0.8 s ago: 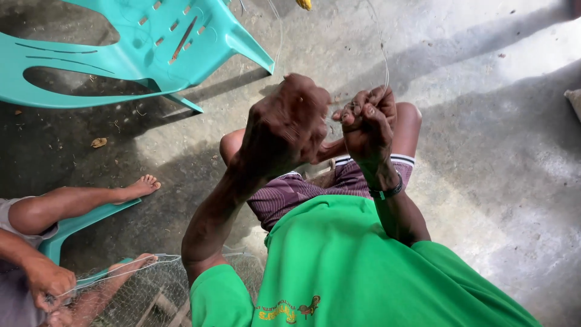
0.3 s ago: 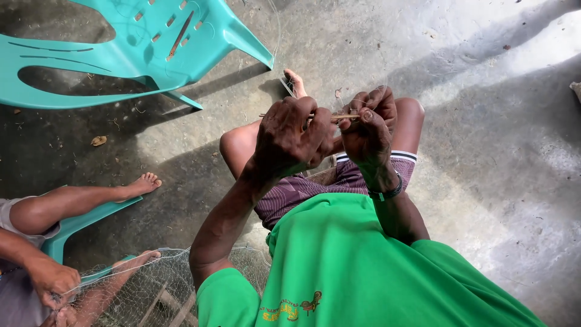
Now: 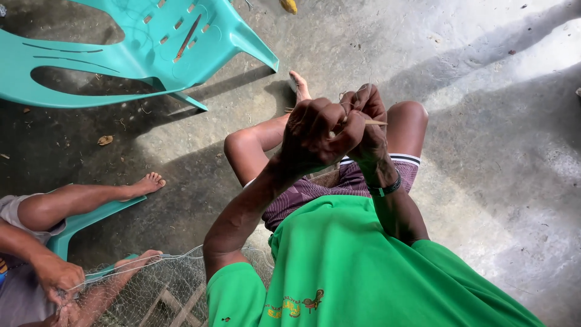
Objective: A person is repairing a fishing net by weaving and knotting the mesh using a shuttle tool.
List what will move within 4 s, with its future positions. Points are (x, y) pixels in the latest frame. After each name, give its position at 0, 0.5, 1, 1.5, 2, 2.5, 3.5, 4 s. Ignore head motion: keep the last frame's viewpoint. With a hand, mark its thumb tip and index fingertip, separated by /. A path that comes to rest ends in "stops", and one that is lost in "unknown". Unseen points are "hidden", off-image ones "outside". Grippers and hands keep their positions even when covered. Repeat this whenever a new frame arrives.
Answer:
thin wooden net shuttle: (368, 122) (353, 123) (341, 124) (329, 126) (337, 125) (279, 186) (80, 81) (197, 94)
fine fishing net with white edge cord: (354, 64) (346, 58) (338, 58) (342, 67) (336, 73) (341, 59) (335, 66) (338, 58)
left hand: (349, 120)/(355, 118) (371, 203)/(376, 202) (375, 211)/(385, 203) (323, 131)/(325, 126) (338, 141)/(327, 129) (306, 157)/(298, 156) (111, 99)/(100, 84) (204, 107)/(204, 97)
right hand: (353, 111)/(357, 106) (353, 110)/(362, 98) (334, 128)/(357, 111) (364, 110)/(367, 106) (353, 115)/(357, 108) (360, 116)/(376, 106) (356, 110)/(363, 107) (362, 99)/(369, 94)

